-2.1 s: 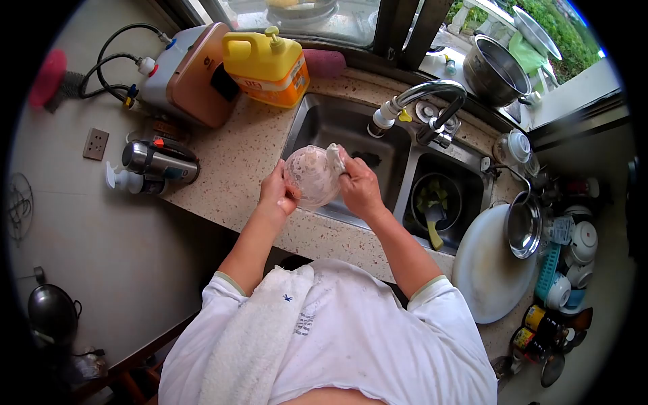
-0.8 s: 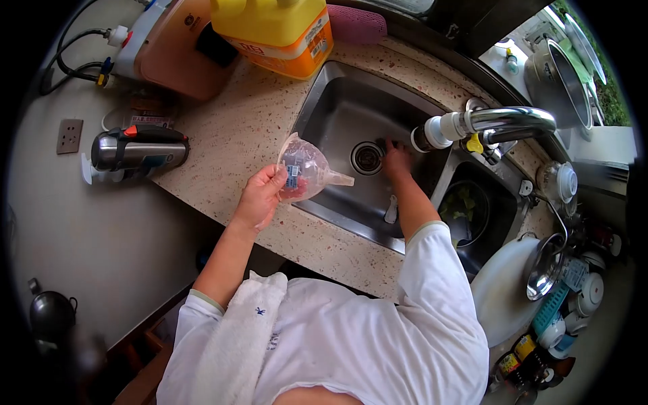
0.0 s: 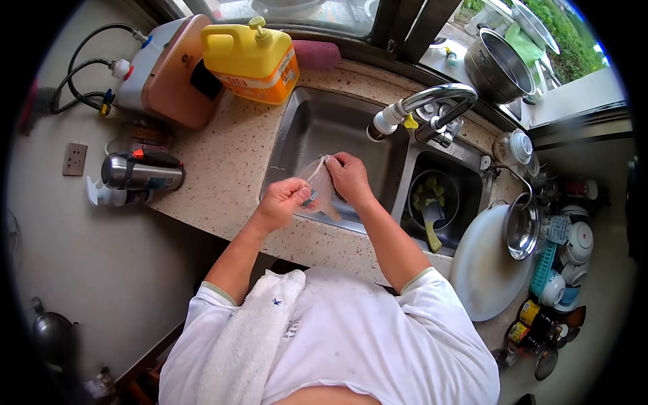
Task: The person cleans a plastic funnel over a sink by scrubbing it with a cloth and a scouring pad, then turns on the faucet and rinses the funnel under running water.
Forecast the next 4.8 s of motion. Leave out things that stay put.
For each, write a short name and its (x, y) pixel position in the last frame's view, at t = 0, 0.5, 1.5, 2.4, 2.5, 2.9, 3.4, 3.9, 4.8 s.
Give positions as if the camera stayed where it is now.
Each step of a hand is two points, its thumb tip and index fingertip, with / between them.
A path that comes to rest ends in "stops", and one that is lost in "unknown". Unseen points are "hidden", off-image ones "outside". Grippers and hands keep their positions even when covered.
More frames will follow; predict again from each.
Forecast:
clear plastic funnel: (317, 189) (311, 196) (314, 183) (299, 184) (300, 183) (296, 179) (315, 181) (315, 176) (318, 201)
dark scouring pad: (338, 193) (336, 196) (319, 201) (335, 163) (336, 199) (329, 171) (349, 180) (345, 167) (350, 182)
left hand: (309, 192)/(314, 195) (310, 205)/(310, 209) (288, 169)/(300, 176) (297, 177)/(291, 189) (303, 184)/(294, 195) (306, 191)/(295, 200) (285, 159)/(297, 167) (302, 164)/(316, 164) (296, 169)/(306, 184)
right hand: (328, 158)/(329, 161) (331, 165)/(332, 170) (314, 201)/(323, 191) (326, 159)/(333, 159) (321, 161)/(324, 166) (323, 167)/(326, 171) (345, 170)/(348, 165) (333, 162)/(337, 158) (352, 168)/(345, 162)

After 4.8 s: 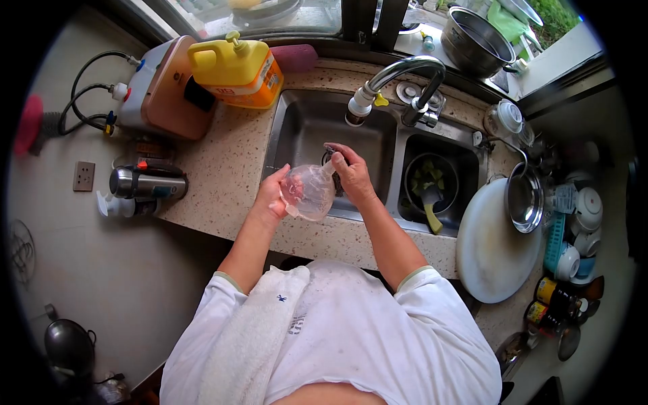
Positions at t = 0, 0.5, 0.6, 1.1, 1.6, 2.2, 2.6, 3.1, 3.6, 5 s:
clear plastic funnel: (309, 190) (300, 176) (296, 179) (295, 180) (297, 200) (276, 182) (290, 162) (292, 162) (295, 157) (301, 179)
dark scouring pad: (332, 165) (336, 147) (348, 149) (337, 189) (337, 183) (338, 176) (290, 180) (317, 173) (320, 153) (336, 188)
left hand: (284, 163)/(295, 175) (275, 155)/(294, 156) (269, 159)/(287, 160) (308, 197)/(308, 196) (275, 170)/(293, 176) (241, 169)/(266, 162) (255, 163)/(278, 156) (257, 156)/(280, 147) (270, 155)/(291, 151) (275, 151)/(290, 158)
right hand: (333, 152)/(327, 149) (321, 145)/(332, 136) (335, 148)/(343, 136) (322, 159)/(323, 168) (317, 170)/(324, 168) (345, 148)/(338, 157) (291, 192)/(295, 173) (311, 168)/(319, 159) (311, 149)/(315, 143) (324, 165)/(322, 163)

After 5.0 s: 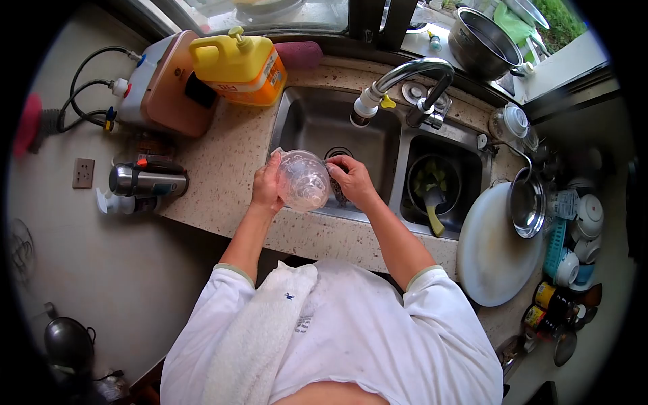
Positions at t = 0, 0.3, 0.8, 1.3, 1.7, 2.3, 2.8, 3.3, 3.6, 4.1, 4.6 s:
clear plastic funnel: (304, 180) (319, 195) (304, 172) (318, 194) (317, 192) (316, 205) (311, 202) (303, 201) (308, 215) (307, 217) (305, 206)
dark scouring pad: (339, 189) (349, 186) (362, 179) (332, 159) (342, 158) (326, 165) (338, 166) (338, 174) (308, 175) (314, 180) (336, 194)
left hand: (277, 151)/(293, 158) (304, 164)/(310, 177) (272, 148)/(292, 151) (297, 182)/(303, 181) (296, 156)/(297, 175) (291, 161)/(293, 179) (301, 159)/(300, 180) (293, 160)/(293, 183) (296, 151)/(308, 181) (300, 165)/(299, 193) (287, 161)/(286, 188)
right hand: (328, 166)/(325, 163) (323, 166)/(321, 166) (360, 155)/(353, 154) (324, 165)/(322, 154) (332, 167)/(324, 156) (321, 171)/(321, 160) (332, 172)/(325, 162) (329, 171)/(329, 164) (304, 182)/(298, 175) (309, 186)/(308, 179) (321, 185)/(324, 180)

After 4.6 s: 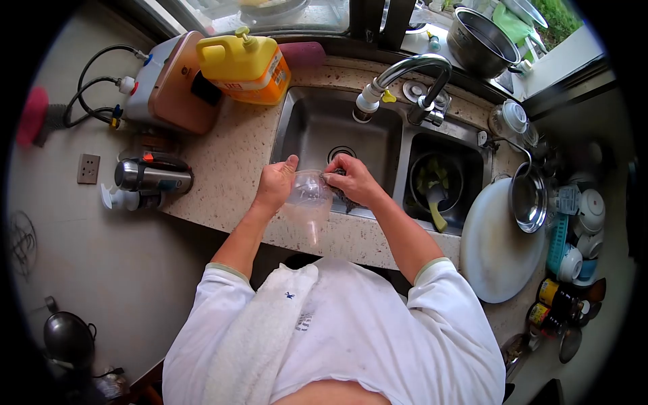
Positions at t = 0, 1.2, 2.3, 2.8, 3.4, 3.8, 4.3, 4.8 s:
clear plastic funnel: (309, 198) (312, 201) (307, 206) (310, 197) (307, 183) (312, 186) (318, 203) (313, 186)
dark scouring pad: (339, 187) hidden (325, 177) (328, 189) (332, 201) (341, 174) stops
left hand: (292, 154)/(291, 182) (296, 150)/(297, 176) (301, 158)/(297, 184) (296, 154)/(293, 179) (283, 145)/(287, 172) (289, 151)/(295, 172) (314, 159)/(308, 180) (294, 147)/(297, 170)
right hand: (325, 179)/(328, 173) (304, 167)/(306, 159) (320, 179)/(320, 174) (327, 176)/(327, 173) (326, 179)/(327, 177) (332, 175)/(338, 163) (328, 185)/(320, 176) (340, 173)/(340, 165)

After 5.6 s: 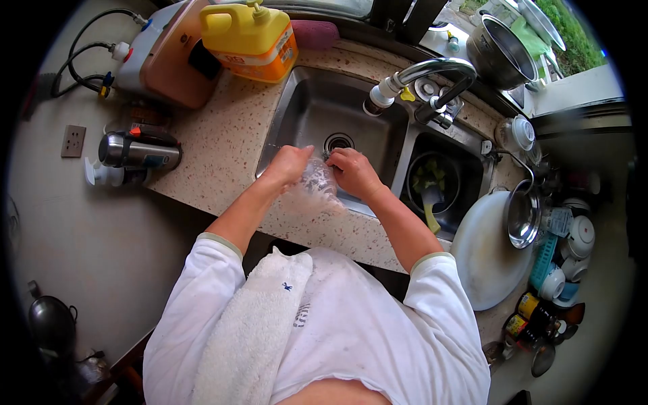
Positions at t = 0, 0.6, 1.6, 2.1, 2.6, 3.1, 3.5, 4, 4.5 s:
clear plastic funnel: (314, 186) (302, 190) (307, 183) (309, 167) (301, 160) (317, 140) (307, 143) (309, 131) (317, 155)
dark scouring pad: (333, 167) (343, 191) (340, 173) (338, 164) (327, 162) (328, 154) (335, 165) (334, 172) (357, 154)
left hand: (312, 147)/(307, 169) (315, 154)/(303, 168) (306, 144)/(298, 158) (301, 129)/(296, 153) (284, 129)/(287, 151) (282, 132)/(299, 139) (275, 142)/(289, 142) (274, 130)/(288, 121) (288, 123)/(307, 130)
right hand: (335, 170)/(331, 166) (325, 170)/(323, 170) (325, 168)/(319, 157) (339, 146)/(339, 138) (327, 165)/(326, 151) (327, 162)/(335, 144) (340, 142)/(341, 136) (335, 155)/(342, 152) (357, 137)/(357, 127)

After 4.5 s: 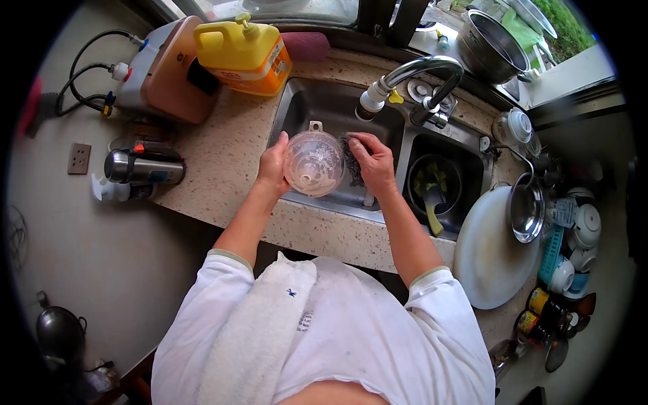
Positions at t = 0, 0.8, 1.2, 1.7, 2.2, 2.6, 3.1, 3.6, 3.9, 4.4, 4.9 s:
clear plastic funnel: (314, 163) (306, 187) (314, 188) (317, 168) (310, 157) (302, 143) (296, 142) (298, 139) (321, 149) (321, 166) (315, 160)
dark scouring pad: (351, 160) hidden hidden hidden (330, 163) (327, 158) (336, 180) (364, 158) hidden hidden hidden
left hand: (283, 134)/(302, 140) (315, 160)/(295, 171) (323, 160)/(306, 169) (322, 159)/(310, 159) (304, 179)/(310, 182) (307, 167)/(311, 167) (302, 167)/(306, 164) (297, 161)/(303, 162) (303, 164)/(311, 169) (299, 174)/(304, 178) (293, 164)/(298, 172)
right hand: (351, 143)/(350, 133) (310, 166)/(307, 169) (321, 174)/(319, 171) (319, 203)/(318, 195) (331, 174)/(324, 159) (330, 172)/(328, 156) (336, 169)/(337, 152) (359, 155)/(365, 149) (315, 174)/(312, 166) (324, 197)/(319, 186) (314, 190)/(307, 183)

